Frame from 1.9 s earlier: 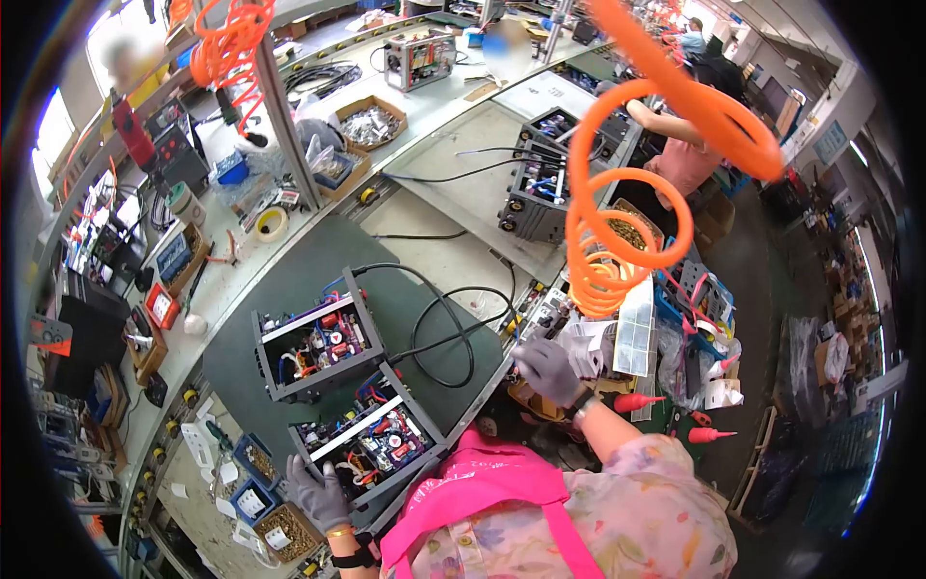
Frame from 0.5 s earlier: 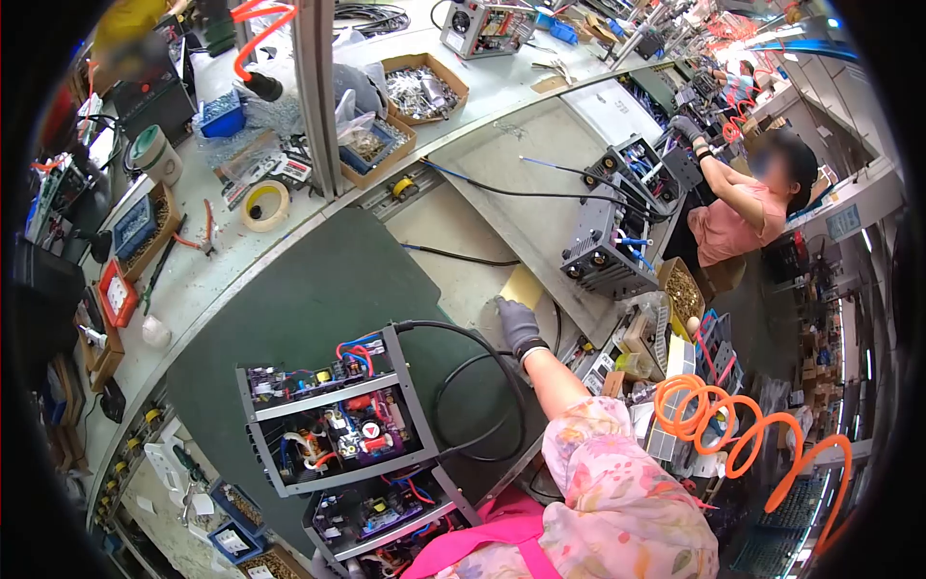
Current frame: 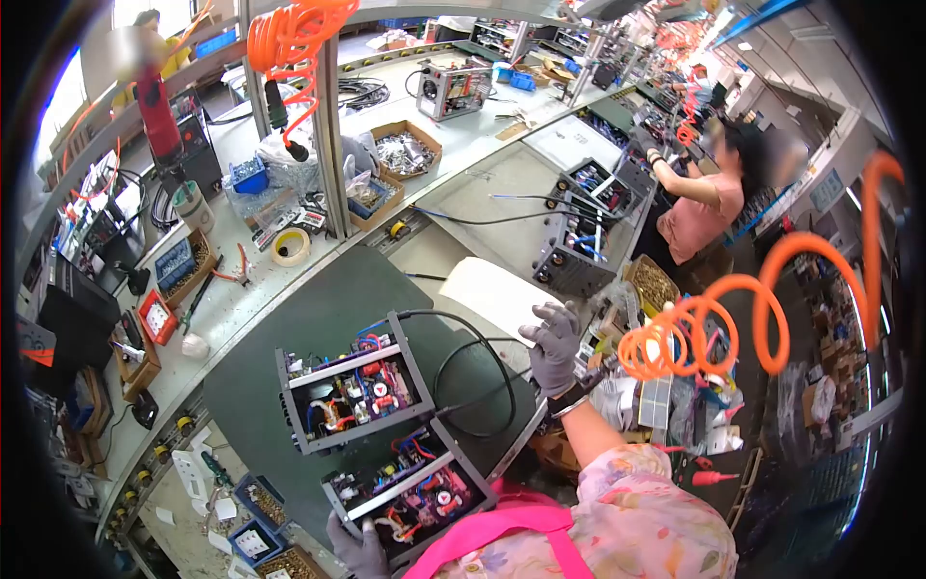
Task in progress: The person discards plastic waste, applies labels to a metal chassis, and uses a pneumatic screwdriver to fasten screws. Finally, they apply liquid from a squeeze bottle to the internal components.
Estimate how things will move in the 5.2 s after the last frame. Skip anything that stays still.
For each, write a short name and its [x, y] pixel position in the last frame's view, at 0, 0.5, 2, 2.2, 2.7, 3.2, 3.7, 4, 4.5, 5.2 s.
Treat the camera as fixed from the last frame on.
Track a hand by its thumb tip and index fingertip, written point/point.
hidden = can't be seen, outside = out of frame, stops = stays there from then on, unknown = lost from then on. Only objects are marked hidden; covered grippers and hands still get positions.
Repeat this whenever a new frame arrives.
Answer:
open metal chassis with purple circuit board: [409, 496] [391, 478] stops
long yellow label backing sheet: [499, 297] [562, 532] [680, 559] [680, 553] [677, 557] [671, 558] [665, 557] [660, 554] [633, 531] [620, 539]
small silver label: hidden hidden hidden hidden hidden hidden hidden hidden [686, 515] [658, 484]
left hand: [369, 521]/[335, 510] [553, 571]/[533, 529] [685, 554]/[690, 538] [684, 550]/[686, 534] [682, 550]/[689, 535] [677, 552]/[683, 536] [664, 550]/[670, 535] [666, 547]/[671, 532] [636, 528]/[638, 511] [623, 537]/[623, 521]
right hand: [533, 333]/[525, 332] [587, 562]/[590, 564] [692, 548]/[693, 532] [693, 544]/[693, 530] [693, 550]/[701, 536] [686, 552]/[695, 538] [685, 550]/[686, 541] [676, 542]/[679, 532] [683, 515]/[691, 500] [636, 503]/[641, 489]

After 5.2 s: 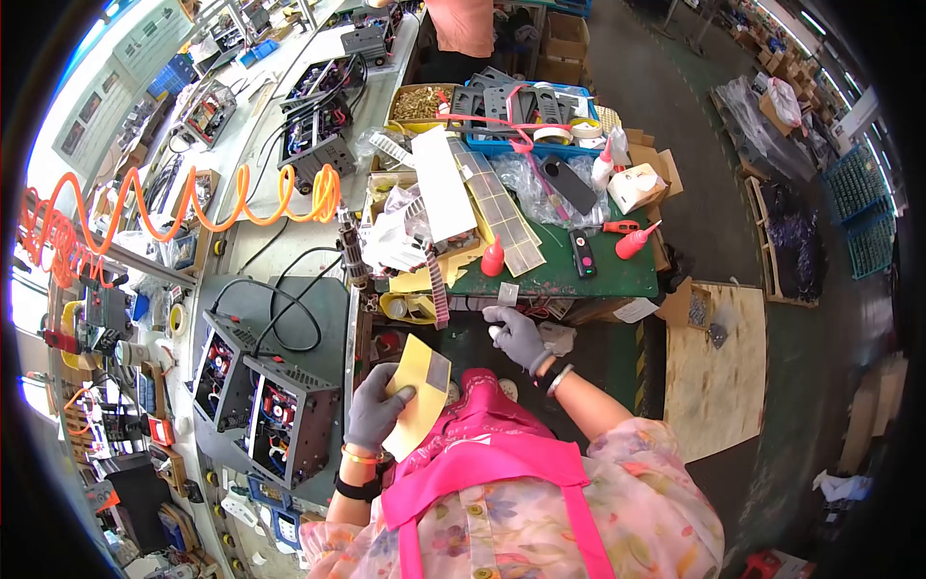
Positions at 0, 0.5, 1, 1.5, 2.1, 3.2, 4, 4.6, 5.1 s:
long yellow label backing sheet: [417, 394] [452, 373] [447, 380] [451, 401] [458, 401] [332, 429] outside outside outside
small silver label: [438, 372] [478, 350] hidden hidden hidden [549, 294] hidden hidden hidden
left hand: [414, 391]/[408, 370] [446, 381]/[439, 349] [460, 389]/[431, 317] [464, 395]/[446, 335] [471, 395]/[462, 340] [286, 451]/[265, 435] outside outside [246, 513]/[237, 508]
right hand: [493, 329]/[488, 311] [494, 355]/[504, 305] [477, 385]/[475, 367] [479, 391]/[467, 375] [490, 388]/[479, 375] [518, 346]/[513, 335] [368, 455]/[363, 450] [313, 474]/[313, 473] [273, 459]/[269, 456]

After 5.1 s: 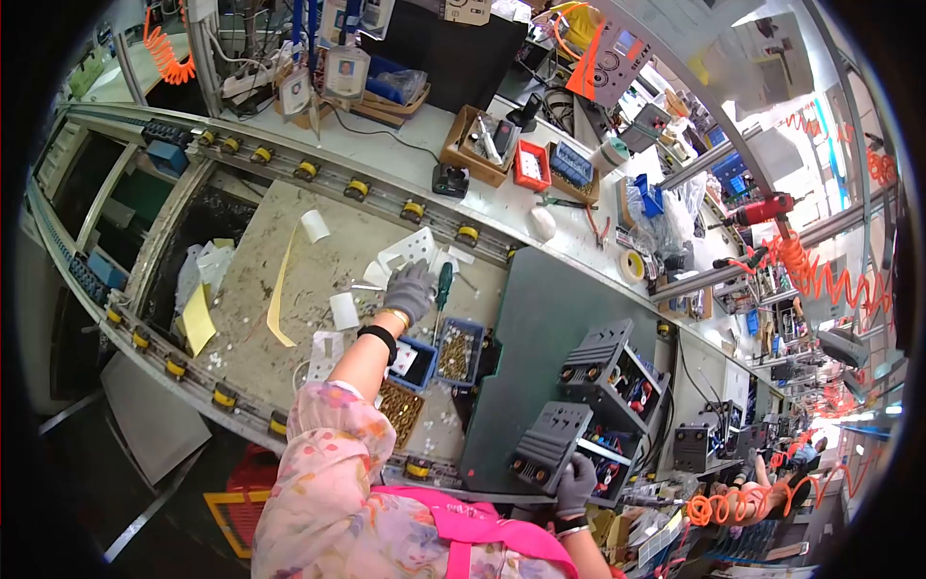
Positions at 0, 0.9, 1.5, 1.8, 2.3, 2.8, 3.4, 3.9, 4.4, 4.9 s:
open metal chassis with purple circuit board: [572, 452] [574, 455] [574, 449] [578, 455] [569, 453] [571, 454] [572, 460] [579, 484] stops
long yellow label backing sheet: [278, 292] [212, 294] [196, 297] stops
white used sticker backing: [408, 253] [219, 301] [213, 268] hidden hidden hidden hidden hidden hidden hidden
left hand: [430, 296]/[433, 276] [260, 319]/[238, 310] [235, 337]/[214, 326] [340, 391]/[334, 368] [510, 486]/[507, 468] [573, 466]/[573, 431] [528, 487]/[545, 466] [573, 497]/[557, 476] [374, 415]/[352, 402] [375, 410]/[346, 386]
right hand: [569, 465]/[571, 459] [573, 462]/[571, 461] [571, 457]/[570, 452] [571, 462]/[574, 455] [629, 458]/[651, 445] [625, 449]/[640, 428] [619, 500]/[646, 481] [666, 465]/[671, 444] [652, 395]/[660, 370] [663, 385]/[669, 370]

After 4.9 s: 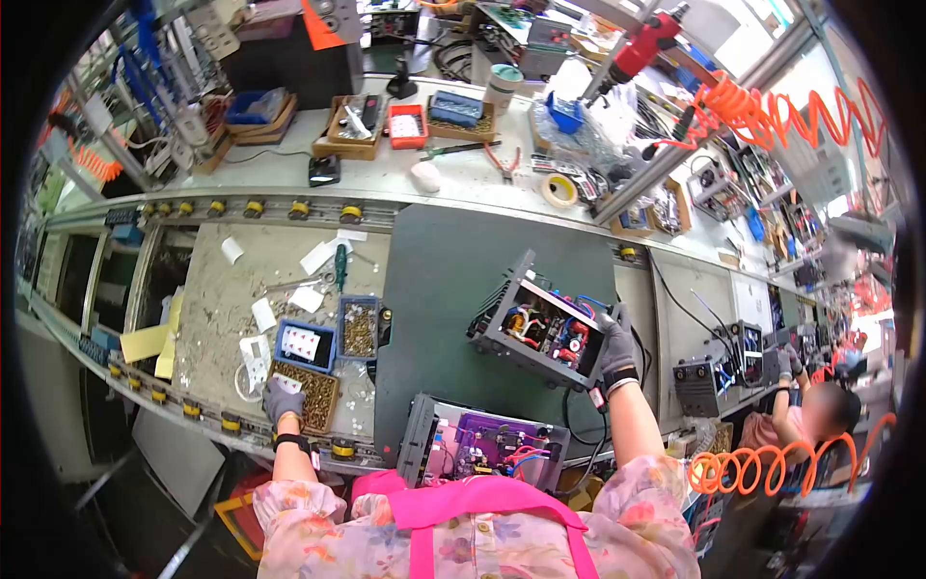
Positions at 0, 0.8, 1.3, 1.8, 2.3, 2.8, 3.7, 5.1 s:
open metal chassis with purple circuit board: [547, 326] [557, 369] [550, 365] stops
white sticker sheet with red marks: [287, 385] [255, 354] [466, 476] [462, 489] [479, 506] [479, 510] [456, 508] [492, 502]
left hand: [301, 397]/[273, 379] [263, 382]/[262, 377] [449, 518]/[455, 512] [466, 519]/[458, 483] [484, 534]/[479, 505] [485, 526]/[489, 507] [455, 527]/[461, 509] [491, 523]/[497, 510]
right hand: [604, 320]/[614, 299] [609, 413]/[635, 385] [493, 517]/[501, 464] [477, 517]/[481, 495] [500, 527]/[506, 510] [508, 530]/[506, 520] [509, 446]/[511, 444] [513, 524]/[523, 522]

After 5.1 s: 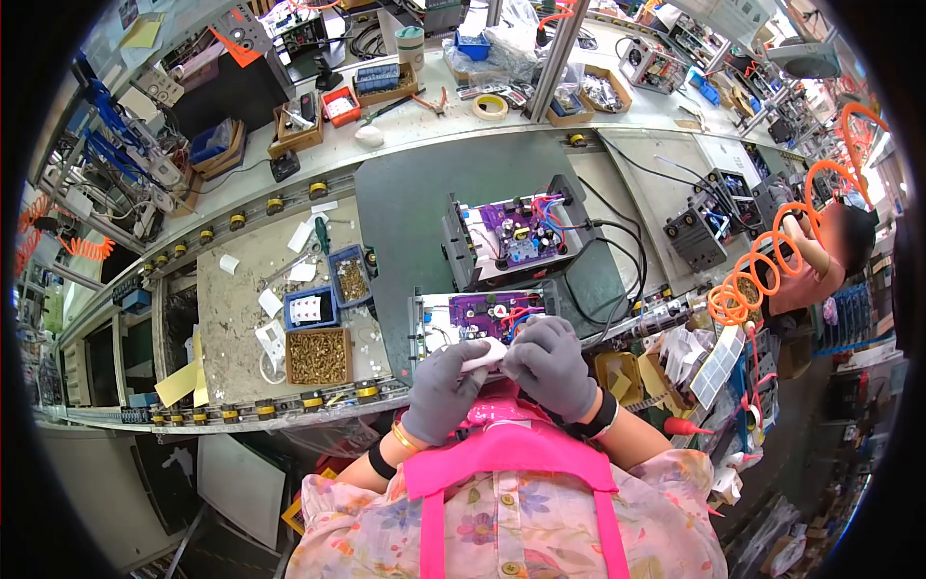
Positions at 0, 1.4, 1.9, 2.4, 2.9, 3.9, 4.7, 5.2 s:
open metal chassis with purple circuit board: [485, 321] [485, 321] [485, 321] [485, 321] [485, 321] [485, 321] [485, 321] [485, 351]
white sticker sheet with red marks: [486, 356] [509, 334] [515, 346] [519, 333] [504, 334] [309, 353] [304, 363] [304, 363]
left hand: [486, 371]/[482, 348] [512, 353]/[508, 327] [517, 355]/[520, 333] [520, 354]/[520, 329] [510, 351]/[506, 323] [308, 363]/[293, 350] [335, 344]/[321, 334] [410, 298]/[421, 317]
right hand: [506, 363]/[513, 355] [531, 348]/[535, 340] [531, 346]/[536, 331] [540, 344]/[544, 331] [536, 346]/[530, 334] [525, 207]/[529, 201] [553, 296]/[565, 274] [555, 364]/[549, 357]

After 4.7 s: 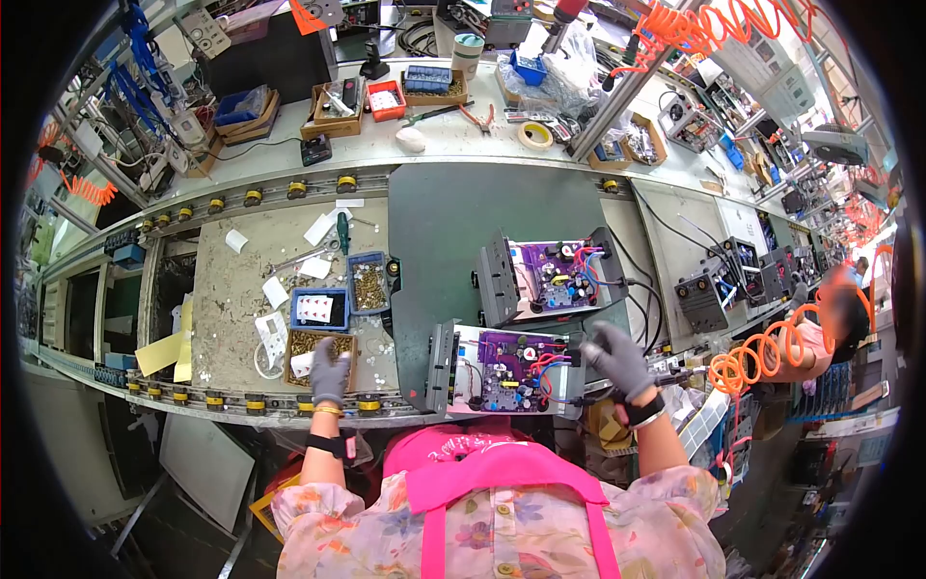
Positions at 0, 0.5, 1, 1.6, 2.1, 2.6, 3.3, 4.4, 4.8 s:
open metal chassis with purple circuit board: [506, 372] [511, 390] [519, 396] [494, 386] [492, 374] [492, 361] [487, 355] [489, 367] [489, 365]
open metal chassis with purple circuit board: [550, 278] [550, 278] [550, 278] [550, 278] [552, 284] [563, 277] [470, 236] stops
white used sticker backing: [271, 334] [271, 334] [271, 334] [271, 334] [271, 334] [271, 334] [271, 334] [214, 336] [234, 356]
left hand: [346, 354]/[332, 340] [438, 324]/[442, 342] [450, 350]/[445, 331] [434, 361]/[419, 330] [433, 354]/[417, 325] [434, 340]/[415, 314] [418, 331]/[401, 314] [238, 356]/[219, 344] [264, 361]/[255, 356]
right hand: [584, 348]/[596, 328] [570, 410]/[564, 402] [556, 440]/[564, 427] [573, 404]/[573, 386] [608, 275]/[598, 267] [574, 344]/[593, 319] [525, 291]/[524, 256] [574, 349]/[571, 337] [564, 353]/[561, 344]

